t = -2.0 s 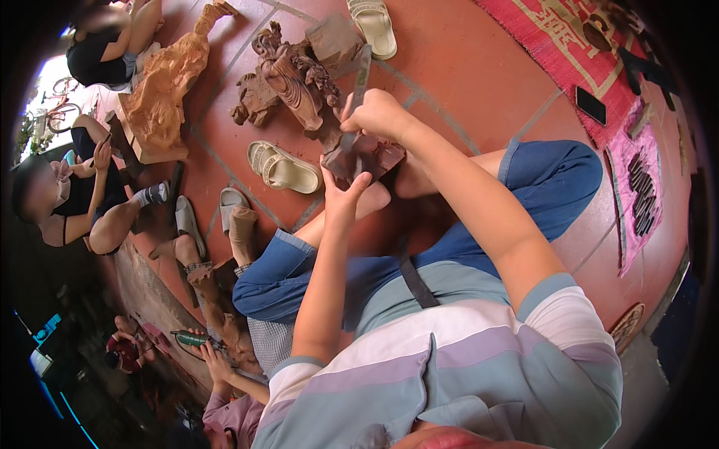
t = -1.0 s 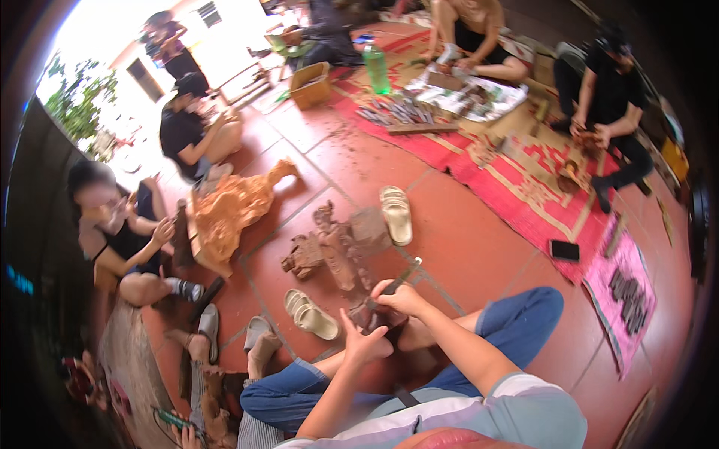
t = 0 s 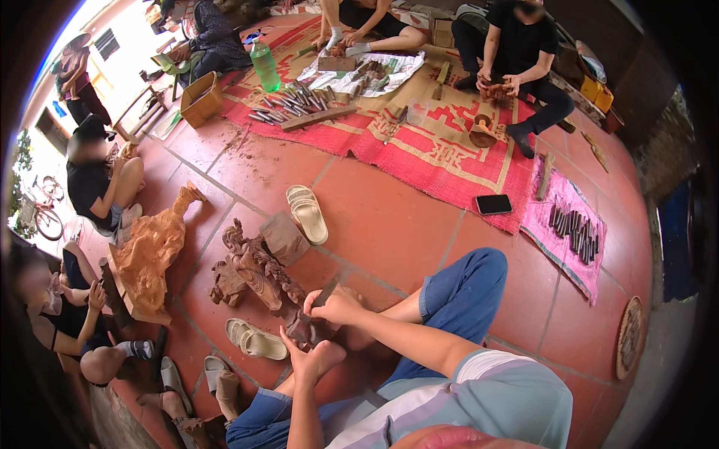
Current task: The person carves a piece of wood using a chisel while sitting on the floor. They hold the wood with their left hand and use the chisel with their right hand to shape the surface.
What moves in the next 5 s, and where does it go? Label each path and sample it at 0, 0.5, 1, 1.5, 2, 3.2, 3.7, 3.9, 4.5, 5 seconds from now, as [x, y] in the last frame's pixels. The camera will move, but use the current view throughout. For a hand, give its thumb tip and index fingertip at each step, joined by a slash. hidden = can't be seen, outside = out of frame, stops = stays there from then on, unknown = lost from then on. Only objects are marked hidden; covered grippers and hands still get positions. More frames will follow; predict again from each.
flat metal chisel: [319, 301] [317, 306] [321, 295] [315, 302] [318, 292] [309, 290] [298, 285] [307, 275] [299, 283] [315, 284]
right hand: [311, 316]/[310, 314] [306, 322]/[305, 322] [306, 312]/[306, 312] [304, 323]/[303, 318] [307, 311]/[309, 307] [303, 312]/[300, 308] [295, 311]/[291, 306] [302, 303]/[300, 299] [298, 309]/[296, 306] [307, 306]/[303, 301]

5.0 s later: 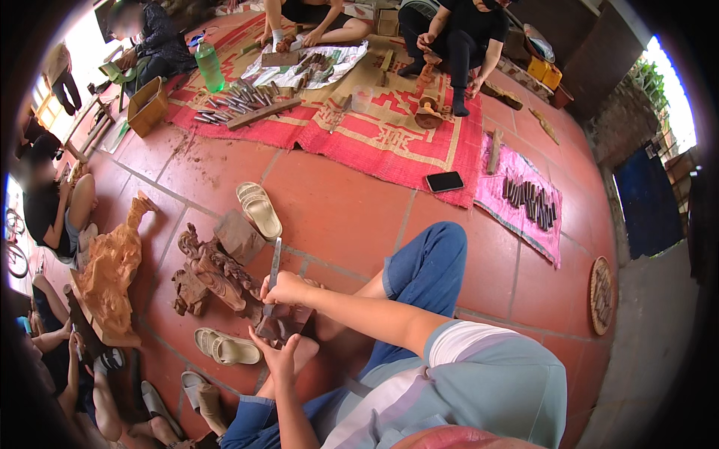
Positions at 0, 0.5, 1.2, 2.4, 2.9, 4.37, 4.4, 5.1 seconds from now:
flat metal chisel: [273, 280] [274, 279] [270, 292] [260, 305] [265, 282] [279, 246] stops
left hand: [297, 338]/[249, 325] [294, 339]/[249, 328] [292, 339]/[247, 327] [294, 339]/[248, 327] [300, 331]/[249, 323] [311, 310]/[256, 308] [311, 308]/[255, 306] [315, 302]/[258, 304]
right hand: [269, 304]/[264, 299] [263, 308]/[264, 302] [262, 319]/[259, 312] [259, 316]/[256, 314] [262, 305]/[259, 300] [277, 266]/[274, 260] stops

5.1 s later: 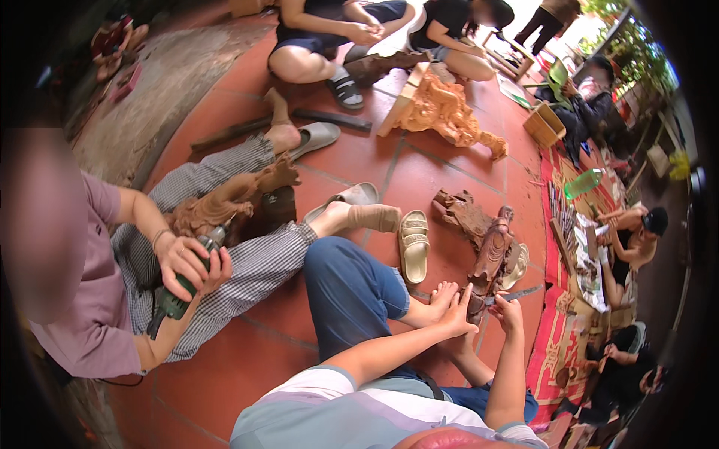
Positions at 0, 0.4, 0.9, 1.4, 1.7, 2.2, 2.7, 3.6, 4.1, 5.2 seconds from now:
flat metal chisel: [511, 296] [517, 289] [512, 285] [513, 288] [513, 290] [512, 288] [512, 290] [507, 297] [506, 292] [507, 320]
right hand: [496, 296]/[497, 293] [502, 290]/[502, 288] [498, 289]/[499, 287] [500, 291]/[502, 287] [499, 292]/[501, 289] [499, 290]/[501, 287] [500, 292]/[502, 289] [494, 296]/[496, 294] [494, 292]/[495, 289] [499, 315]/[502, 308]

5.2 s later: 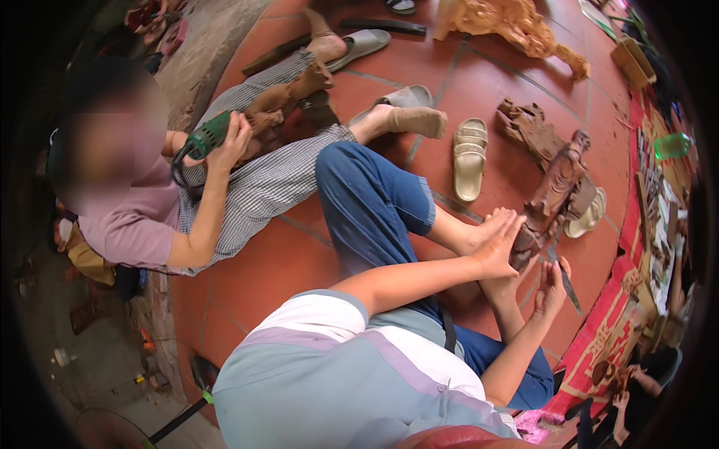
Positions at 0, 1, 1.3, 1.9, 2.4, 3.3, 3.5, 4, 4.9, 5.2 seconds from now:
flat metal chisel: [563, 276] [555, 267] [552, 270] [543, 244] [555, 256] [568, 254] [566, 265] [562, 262] [561, 252] [566, 251]
left hand: [514, 272]/[520, 213] [507, 263]/[510, 207] [513, 265]/[517, 205] [504, 269]/[520, 213] [515, 269]/[544, 237] [508, 268]/[539, 234] [509, 268]/[540, 235] [516, 276]/[538, 232] [514, 279]/[518, 222] [516, 279]/[520, 222]
right hand: [555, 266]/[561, 259] [539, 248]/[543, 249] [539, 252]/[543, 255] [541, 227]/[548, 229] [552, 236]/[554, 238] [559, 239]/[559, 242] [558, 241]/[558, 247] [555, 238]/[556, 251] [553, 240]/[555, 248] [552, 235]/[556, 243]

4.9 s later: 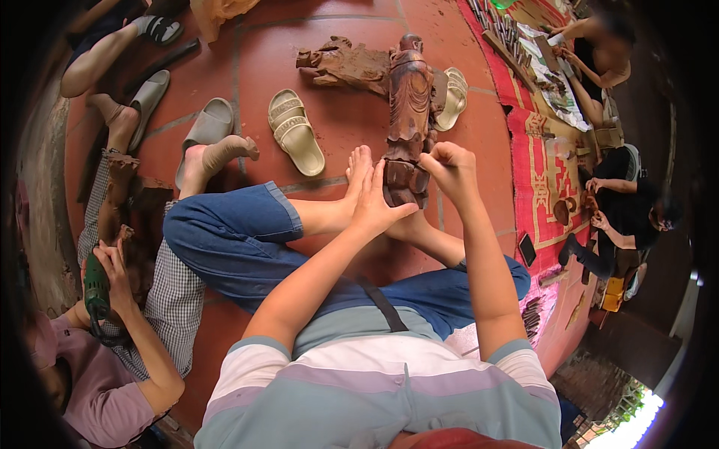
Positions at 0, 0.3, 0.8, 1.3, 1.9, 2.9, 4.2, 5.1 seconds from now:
flat metal chisel: [440, 161] [444, 157] [447, 149] [437, 161] [442, 153] [448, 165] [438, 159] [419, 164]
left hand: [412, 210]/[380, 159] [414, 209]/[381, 158] [414, 208]/[381, 157] [412, 208]/[379, 157] [413, 209]/[381, 157] [409, 206]/[379, 155] [403, 206]/[403, 157] [392, 206]/[383, 156]

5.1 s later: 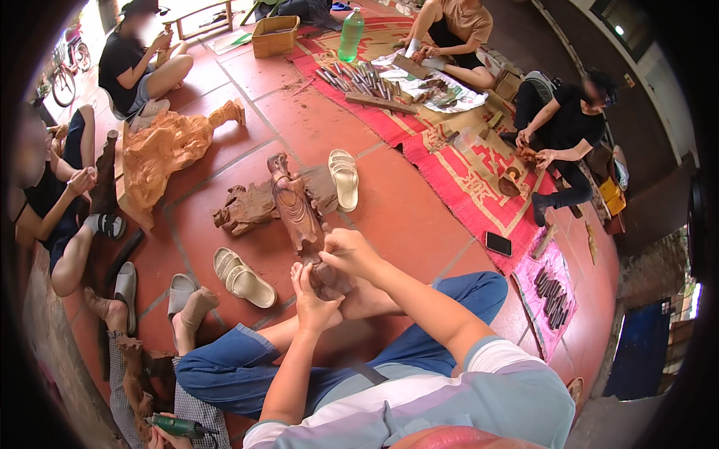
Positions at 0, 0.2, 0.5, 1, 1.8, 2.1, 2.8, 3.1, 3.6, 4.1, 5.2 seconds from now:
flat metal chisel: [333, 257] [332, 261] [331, 256] [326, 245] [322, 263] [296, 94] [326, 244] [317, 246] [327, 253] [326, 254] [330, 259]
right hand: [323, 256]/[331, 252] [323, 263]/[332, 259] [324, 256]/[331, 253] [319, 249]/[326, 248] [313, 267]/[322, 262] [257, 104]/[262, 116] [316, 245]/[325, 243] [312, 250]/[320, 248] [321, 254]/[331, 252] [319, 255]/[329, 253] [321, 259]/[330, 258]

